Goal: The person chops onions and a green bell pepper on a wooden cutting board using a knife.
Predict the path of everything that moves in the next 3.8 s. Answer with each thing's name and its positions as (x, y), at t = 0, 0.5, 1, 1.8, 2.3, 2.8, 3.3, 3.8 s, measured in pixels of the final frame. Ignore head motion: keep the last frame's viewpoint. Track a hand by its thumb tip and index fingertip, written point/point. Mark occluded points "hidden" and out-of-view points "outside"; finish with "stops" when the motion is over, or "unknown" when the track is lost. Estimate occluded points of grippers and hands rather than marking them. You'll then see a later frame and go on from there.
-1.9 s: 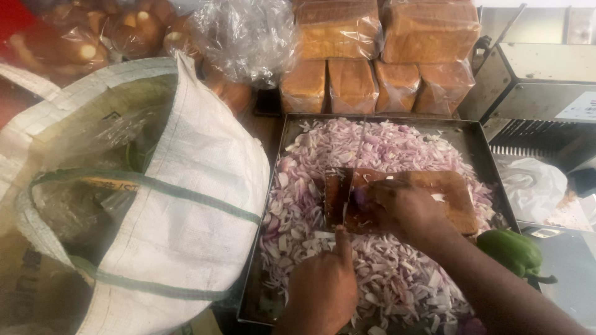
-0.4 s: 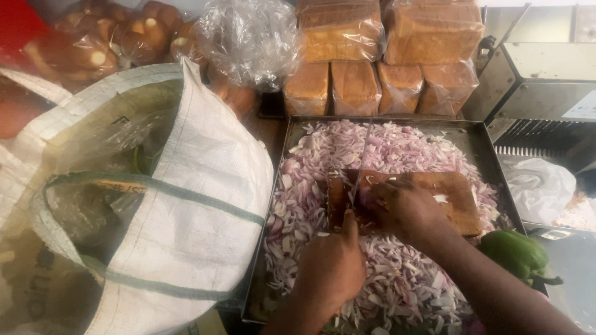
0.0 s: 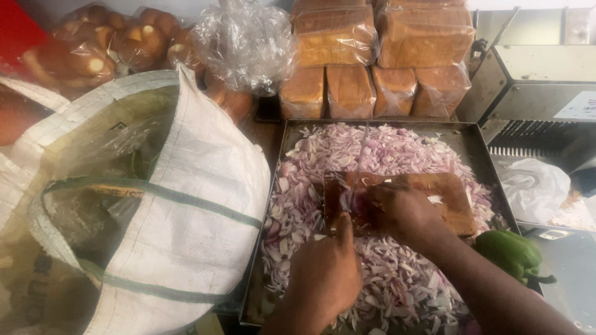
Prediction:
left hand: (348, 261)/(337, 215) (356, 253)/(347, 208) (360, 254)/(351, 208) (355, 261)/(346, 216) (352, 257)/(344, 215) (363, 251)/(354, 208) (360, 256)/(351, 211) (356, 248)/(349, 213)

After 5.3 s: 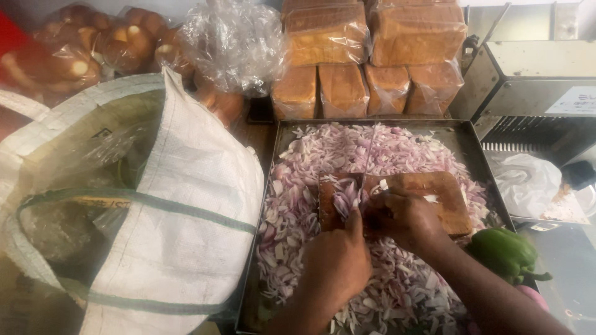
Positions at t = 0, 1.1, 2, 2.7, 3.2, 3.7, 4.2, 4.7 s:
long kitchen knife: (363, 179) (372, 180) (369, 178) (369, 178) (370, 177) (357, 184) (351, 186) (365, 179)
left hand: (358, 248)/(349, 209) (370, 252)/(359, 210) (367, 251)/(355, 208) (362, 246)/(353, 210) (366, 254)/(358, 209) (355, 259)/(340, 220) (347, 257)/(340, 215) (357, 248)/(350, 210)
right hand: (369, 224)/(370, 209) (372, 222)/(373, 207) (371, 216)/(373, 208) (375, 218)/(381, 213) (375, 222)/(381, 210) (373, 205)/(371, 193) (369, 224)/(374, 196) (375, 228)/(371, 199)

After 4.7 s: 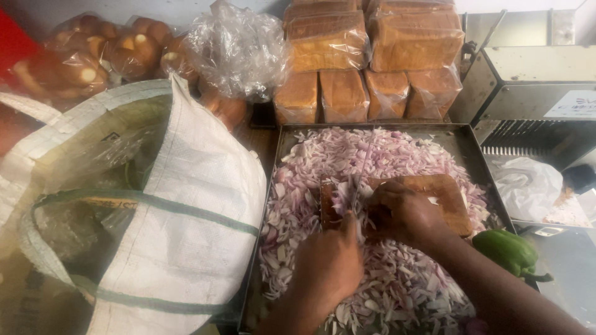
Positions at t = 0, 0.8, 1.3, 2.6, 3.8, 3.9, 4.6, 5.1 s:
long kitchen knife: (360, 182) (347, 188) (352, 197) (332, 194) (354, 193) (362, 190) (330, 185) (325, 185)
left hand: (353, 251)/(346, 214) (340, 269)/(330, 236) (347, 280)/(337, 243) (332, 269)/(319, 231) (356, 262)/(346, 227) (364, 257)/(349, 226) (333, 255)/(318, 218) (331, 246)/(324, 215)
right hand: (371, 231)/(366, 202) (371, 237)/(369, 221) (361, 231)/(366, 225) (374, 224)/(377, 192) (375, 228)/(378, 213) (401, 212)/(409, 199) (422, 212)/(417, 198) (403, 200)/(398, 187)

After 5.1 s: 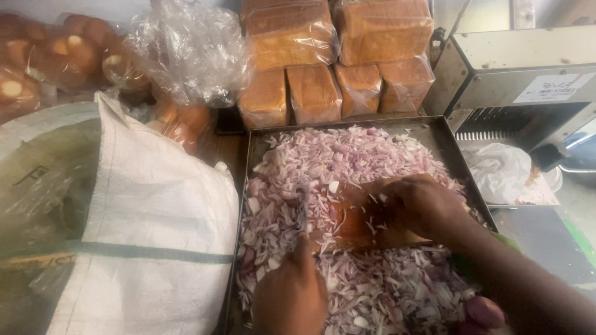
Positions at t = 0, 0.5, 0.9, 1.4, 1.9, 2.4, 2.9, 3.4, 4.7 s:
long kitchen knife: (304, 197) (323, 209) (356, 215) (368, 212) (292, 197) (287, 198) (360, 221) (325, 209) (303, 216)
whole peeled red onion: outside outside outside outside outside outside outside (491, 315) (297, 244)
left hand: (315, 265)/(304, 231) (317, 283)/(303, 246) (352, 291)/(339, 248) (362, 280)/(347, 243) (299, 280)/(283, 243) (301, 290)/(284, 250) (325, 328)/(319, 299) (304, 315)/(294, 286) (297, 310)/(284, 269)
right hand: (388, 204)/(381, 190) (395, 215)/(386, 198) (418, 251)/(389, 182) (418, 250)/(400, 184) (397, 267)/(366, 210) (423, 266)/(409, 233) outside outside/(479, 291) (341, 241)/(338, 210)

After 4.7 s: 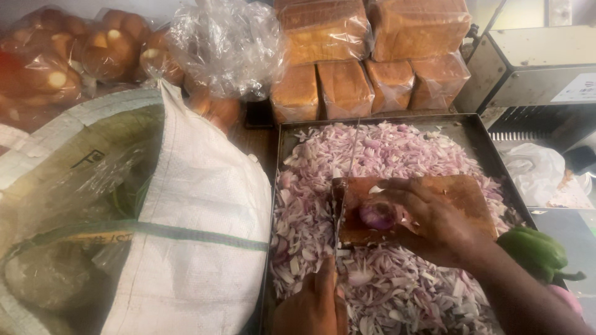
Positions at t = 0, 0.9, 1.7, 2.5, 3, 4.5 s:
long kitchen knife: (344, 205) (359, 196) (365, 193) (365, 188) stops
left hand: (340, 295)/(326, 255) (349, 282)/(339, 238) (354, 279)/(344, 246) (357, 279)/(344, 242) (361, 270)/(349, 234) (367, 273)/(351, 235)

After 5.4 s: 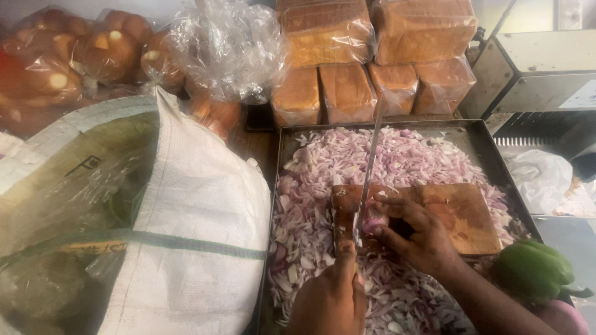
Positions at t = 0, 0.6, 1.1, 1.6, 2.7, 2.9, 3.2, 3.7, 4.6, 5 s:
long kitchen knife: (366, 186) (365, 189) (366, 186) (367, 202) (368, 190) (372, 182) (366, 202) (370, 185) (372, 189) (367, 205)
left hand: (360, 285)/(347, 246) (362, 281)/(348, 243) (366, 273)/(352, 236) (365, 294)/(351, 251) (367, 284)/(350, 240) (368, 284)/(350, 238) (363, 294)/(347, 247) (372, 283)/(354, 239) (367, 293)/(352, 253) (361, 299)/(349, 251)
right hand: (378, 233)/(378, 209) (377, 233)/(378, 213) (377, 233)/(380, 211) (377, 234)/(378, 212) (376, 231)/(378, 211) (377, 230)/(378, 212) (377, 231)/(377, 215) (376, 232)/(380, 212) (378, 231)/(382, 218) (378, 232)/(384, 221)

